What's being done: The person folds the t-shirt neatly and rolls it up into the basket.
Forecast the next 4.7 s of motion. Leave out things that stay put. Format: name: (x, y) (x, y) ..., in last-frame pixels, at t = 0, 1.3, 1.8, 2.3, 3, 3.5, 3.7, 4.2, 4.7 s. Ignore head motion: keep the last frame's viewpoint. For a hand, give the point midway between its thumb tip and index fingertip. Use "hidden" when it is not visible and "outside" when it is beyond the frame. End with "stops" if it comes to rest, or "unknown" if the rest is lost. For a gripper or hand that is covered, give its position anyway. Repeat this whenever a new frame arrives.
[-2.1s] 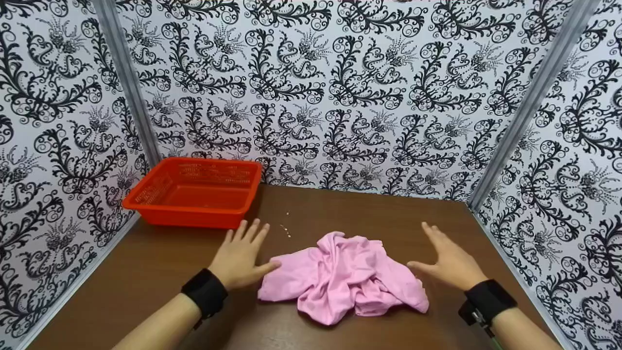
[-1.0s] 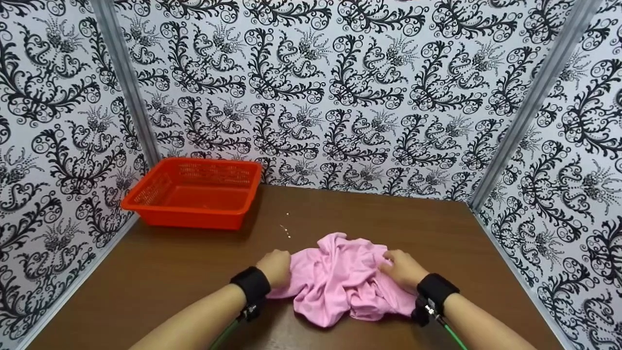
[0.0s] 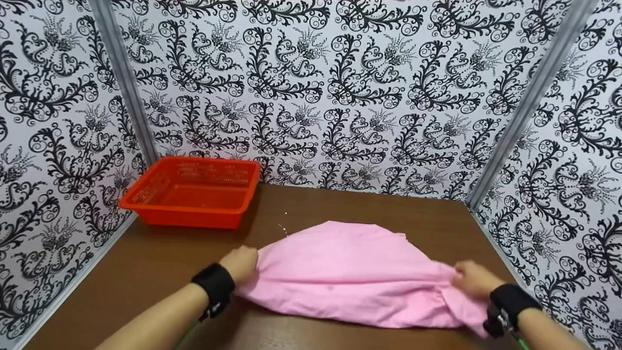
pink t-shirt: (350, 276) (344, 282) (364, 271) (359, 280) (359, 273) (354, 249) (353, 254) stops
left hand: (254, 271) (266, 257) (260, 226) (260, 250) (264, 228) (273, 206) (276, 218) (263, 257) (251, 278)
right hand: (453, 279) (426, 278) unknown

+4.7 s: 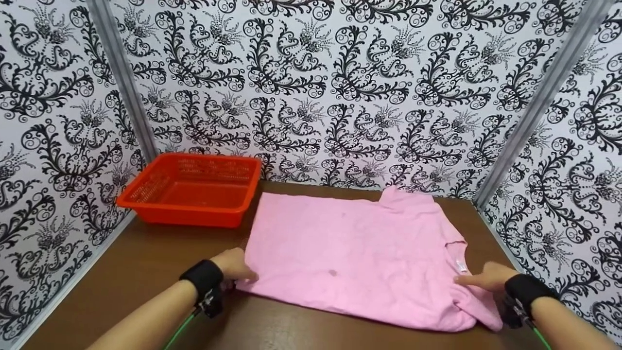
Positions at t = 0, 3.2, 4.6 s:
pink t-shirt: (355, 260) (356, 271) (354, 282)
left hand: (252, 280) (243, 272) (276, 279)
right hand: (473, 286) (489, 319) (445, 335)

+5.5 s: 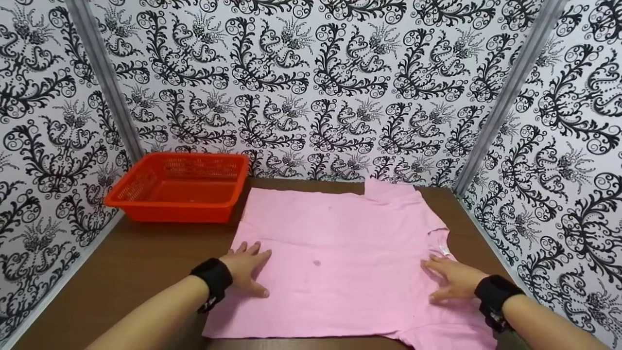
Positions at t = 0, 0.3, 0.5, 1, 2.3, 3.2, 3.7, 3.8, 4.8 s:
pink t-shirt: (340, 262) (342, 264) (341, 265) (342, 265) (348, 242) (344, 240) stops
left hand: (271, 274) (253, 294) (242, 311) (230, 331) (244, 238) (259, 250) (261, 252) (262, 252) (278, 257)
right hand: (429, 282) (457, 311) (476, 332) (488, 343) (460, 253) (435, 305) (433, 276) (432, 257) (405, 252)

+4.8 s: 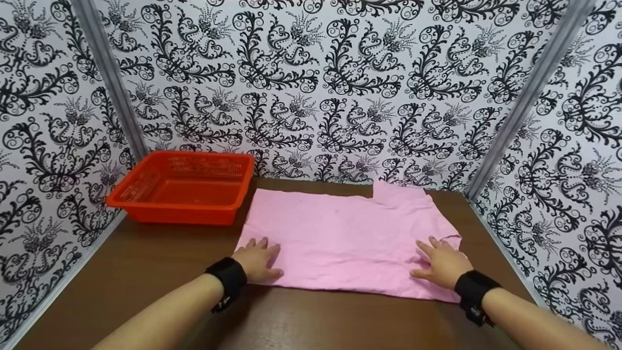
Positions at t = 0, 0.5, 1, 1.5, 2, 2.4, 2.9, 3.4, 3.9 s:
pink t-shirt: (350, 243) (351, 243) (349, 248) (349, 274) (352, 290) (351, 288) (351, 277) (347, 273) (344, 272)
left hand: (284, 263) (283, 263) (280, 273) (274, 305) (271, 322) (268, 260) (257, 240) (256, 235) (258, 231)
right hand: (416, 261) (415, 270) (416, 279) (424, 309) (430, 324) (430, 257) (428, 222) (419, 217) (410, 221)

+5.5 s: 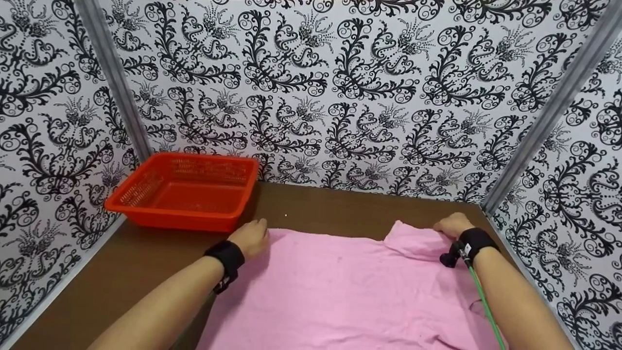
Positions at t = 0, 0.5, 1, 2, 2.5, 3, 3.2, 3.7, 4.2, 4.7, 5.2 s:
pink t-shirt: (350, 292) (352, 299) (351, 318) (351, 322) (350, 323) (347, 321) (347, 323) (347, 321) (347, 319) (347, 309) (347, 304)
left hand: (269, 231) (262, 250) (247, 289) (245, 276) (242, 267) (241, 275) (243, 279) (274, 297) (273, 303) (277, 313) (279, 315)
right hand: (439, 231) (436, 225) (474, 328) (446, 349) (463, 334) unknown

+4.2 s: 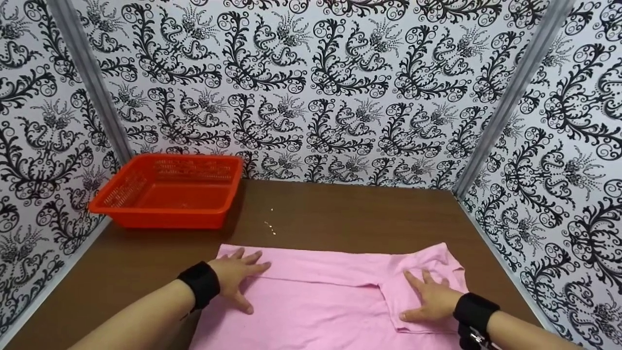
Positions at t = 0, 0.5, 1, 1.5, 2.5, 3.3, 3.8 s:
pink t-shirt: (335, 299) (334, 291) (334, 286) (343, 285) (352, 270) (347, 269) (345, 265)
left hand: (264, 290) (269, 300) (271, 301) (285, 304) (303, 319) (311, 324) (325, 322)
right hand: (406, 295) (399, 270) (393, 259) (389, 267) (364, 248) (353, 263) (343, 255)

